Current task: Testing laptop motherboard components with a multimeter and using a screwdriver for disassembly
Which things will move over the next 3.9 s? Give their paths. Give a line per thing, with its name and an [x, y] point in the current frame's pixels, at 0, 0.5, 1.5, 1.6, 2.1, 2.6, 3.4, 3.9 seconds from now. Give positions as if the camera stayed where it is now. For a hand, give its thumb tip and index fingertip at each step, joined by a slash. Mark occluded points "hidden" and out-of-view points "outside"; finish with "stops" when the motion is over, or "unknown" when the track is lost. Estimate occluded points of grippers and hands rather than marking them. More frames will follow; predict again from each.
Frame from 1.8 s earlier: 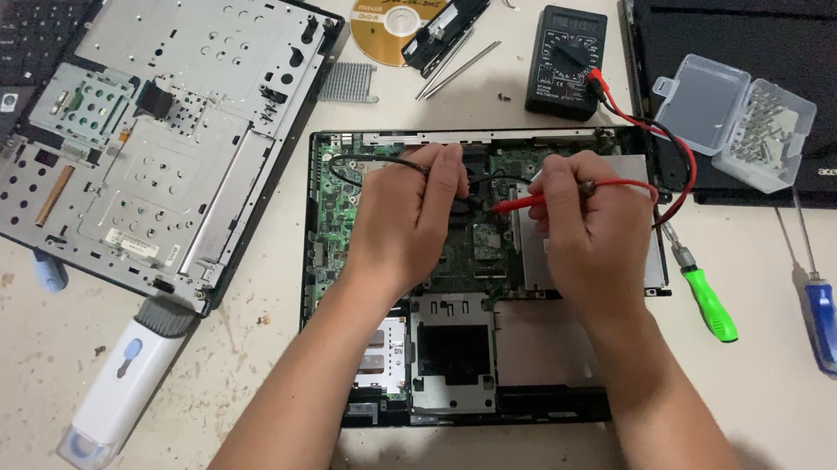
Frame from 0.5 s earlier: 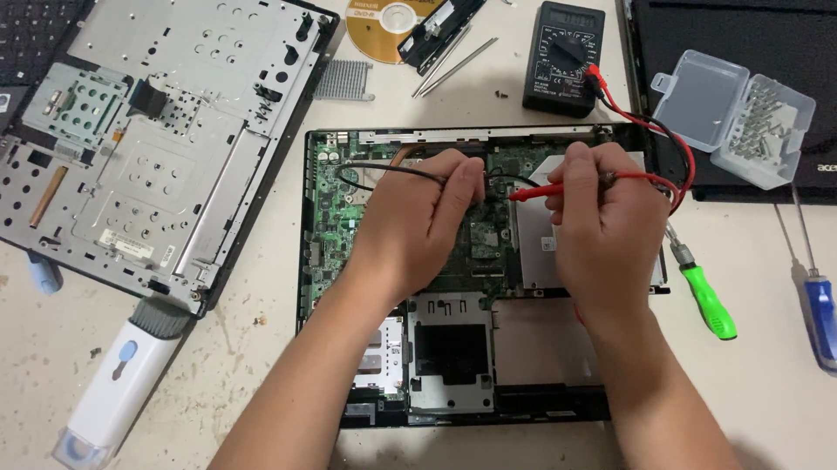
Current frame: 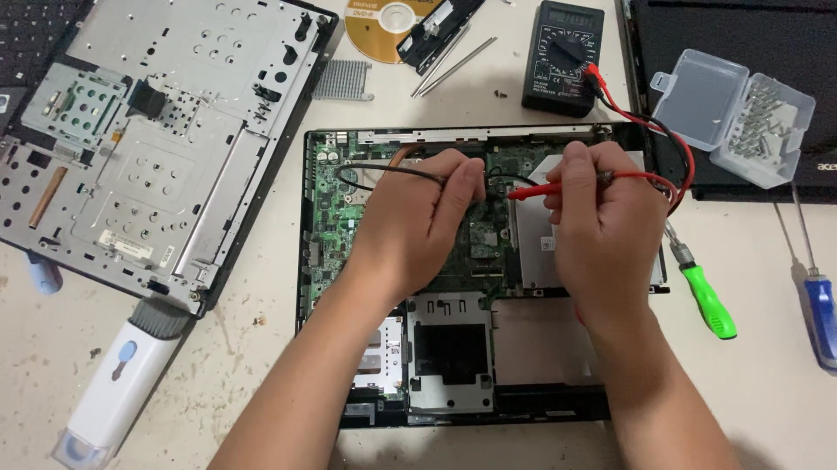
red multimeter probe: [551, 188] [552, 185] [553, 183] [552, 183] [540, 183] [539, 185] [532, 196] [533, 179]
black multimeter probe: [460, 191] [458, 188] [458, 188] [457, 188] [455, 187] [454, 188] [449, 187] [406, 94]
left hand: [470, 164]/[475, 206] [467, 162]/[474, 203] [464, 160]/[473, 199] [467, 160]/[473, 200] [461, 158]/[465, 195] [461, 159]/[466, 197] [456, 156]/[457, 204] [365, 113]/[400, 121]
right hand: [577, 145]/[552, 183] [581, 144]/[554, 181] [582, 145]/[554, 177] [580, 146]/[553, 176] [561, 152]/[537, 176] [561, 151]/[537, 183] [549, 159]/[528, 191] [564, 153]/[539, 173]

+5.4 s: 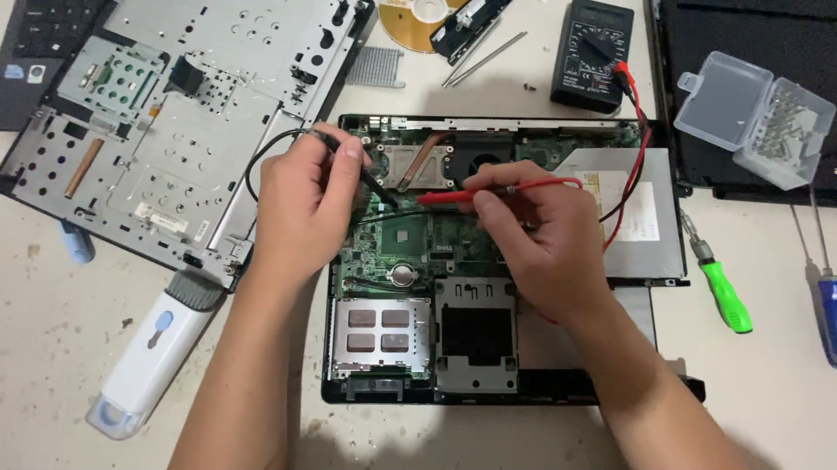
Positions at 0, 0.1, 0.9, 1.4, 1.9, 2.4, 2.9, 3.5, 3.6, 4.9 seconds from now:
left hand: [349, 146]/[360, 165] [354, 146]/[363, 173] [355, 145]/[366, 166] [352, 143]/[362, 161] [360, 136]/[370, 154] [360, 139]/[369, 156] [360, 138]/[370, 158] [361, 150]/[370, 172] [362, 148]/[374, 170] [370, 150]/[364, 176]
right hand: [484, 195]/[470, 190] [481, 200]/[466, 194] [478, 201]/[465, 198] [468, 203]/[460, 199] [474, 202]/[467, 198] [475, 202]/[467, 198] [481, 200]/[472, 194] [482, 211]/[472, 212] [476, 210]/[468, 206] [481, 203]/[473, 202]

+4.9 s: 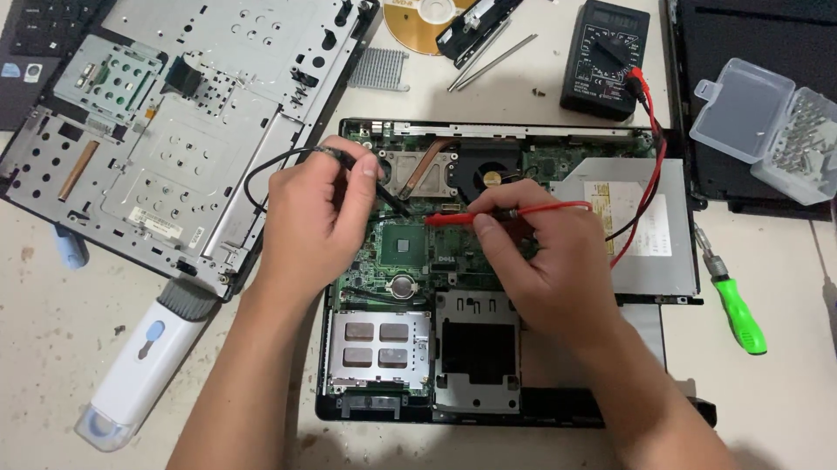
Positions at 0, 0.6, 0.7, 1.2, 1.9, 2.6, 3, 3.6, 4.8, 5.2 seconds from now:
red multimeter probe: [467, 218] [468, 219] [467, 219] [463, 221] [431, 255] [454, 237] [419, 243] [433, 250] [419, 250] [418, 249]
black multimeter probe: [374, 185] [375, 187] [374, 187] [372, 188] [347, 220] [302, 188] [321, 142] [318, 191] [332, 205] [333, 204]
left hand: [367, 162]/[361, 188] [369, 164]/[366, 183] [368, 164]/[363, 185] [366, 163]/[357, 186] [336, 204]/[354, 218] [308, 160]/[320, 186] [311, 130]/[337, 121] [311, 155]/[328, 194] [335, 171]/[337, 213] [328, 163]/[340, 214]
right hand: [483, 220]/[474, 218] [482, 219]/[475, 219] [482, 219]/[474, 218] [479, 223]/[469, 221] [447, 263]/[432, 253] [474, 238]/[464, 237] [448, 265]/[414, 253] [452, 257]/[430, 248] [442, 264]/[419, 253] [443, 266]/[420, 249]

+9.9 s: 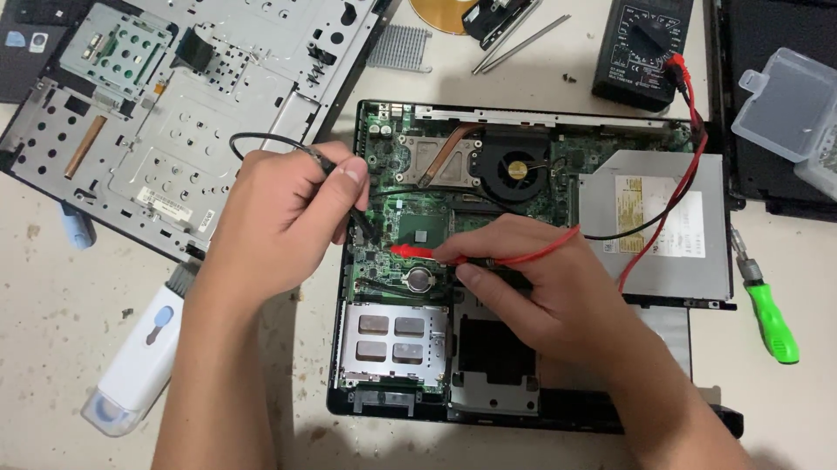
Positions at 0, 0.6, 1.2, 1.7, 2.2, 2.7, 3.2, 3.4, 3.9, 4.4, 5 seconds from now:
red multimeter probe: [435, 255] [436, 256] [438, 261] [437, 262] [434, 263] [433, 263] [433, 262] [433, 260] [437, 260] [482, 262] [480, 266]
black multimeter probe: [351, 205] [352, 205] [356, 211] [362, 215] [355, 213] [353, 213] [356, 212] [357, 212] [358, 215] [379, 229] [380, 229]
left hand: [354, 163]/[362, 217] [358, 160]/[358, 218] [363, 171]/[361, 227] [372, 173]/[370, 227] [363, 172]/[361, 227] [363, 172]/[359, 227] [364, 170]/[359, 226] [364, 171]/[362, 225] [365, 174]/[363, 228] [391, 197]/[389, 247] [395, 202]/[391, 252]
right hand: [464, 269]/[439, 258] [463, 271]/[438, 259] [466, 272]/[442, 266] [467, 272]/[444, 266] [463, 272]/[438, 266] [464, 274]/[435, 267] [462, 271]/[434, 265] [464, 271]/[436, 265] [464, 267]/[441, 265] [500, 253]/[480, 261] [494, 260]/[476, 264]

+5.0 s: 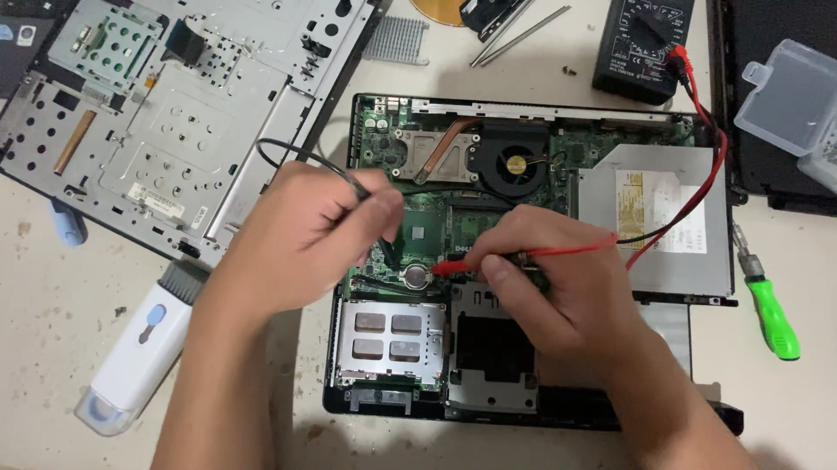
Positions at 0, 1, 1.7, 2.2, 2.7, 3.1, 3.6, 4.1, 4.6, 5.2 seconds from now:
red multimeter probe: [477, 264] [476, 257] [475, 249] [466, 230] [470, 233] [476, 242] [488, 234] [512, 223] [500, 214] [498, 214]
black multimeter probe: [375, 226] [382, 232] [382, 202] [399, 184] [406, 183] [417, 197] [446, 217] [467, 221] [468, 213] [460, 213]
light blue pen-shaped tool: [68, 222] [68, 222] [68, 222] [68, 222] [68, 222] [68, 222] [68, 222] [68, 222] [28, 227] outside
left hand: [391, 198]/[387, 249] [401, 212]/[371, 262] [380, 180]/[387, 224] [410, 179]/[410, 203] [428, 177]/[422, 190] [435, 191]/[434, 191] [456, 225]/[457, 215] [487, 234]/[481, 177] [44, 209]/[50, 213] outside
right hand: [492, 257]/[474, 261] [494, 249]/[474, 251] [466, 261]/[454, 251] [469, 244]/[452, 233] [467, 249]/[451, 234] [468, 258]/[453, 248] [477, 243]/[467, 173] [492, 231]/[473, 189] [483, 226]/[467, 203] [484, 223]/[466, 201]

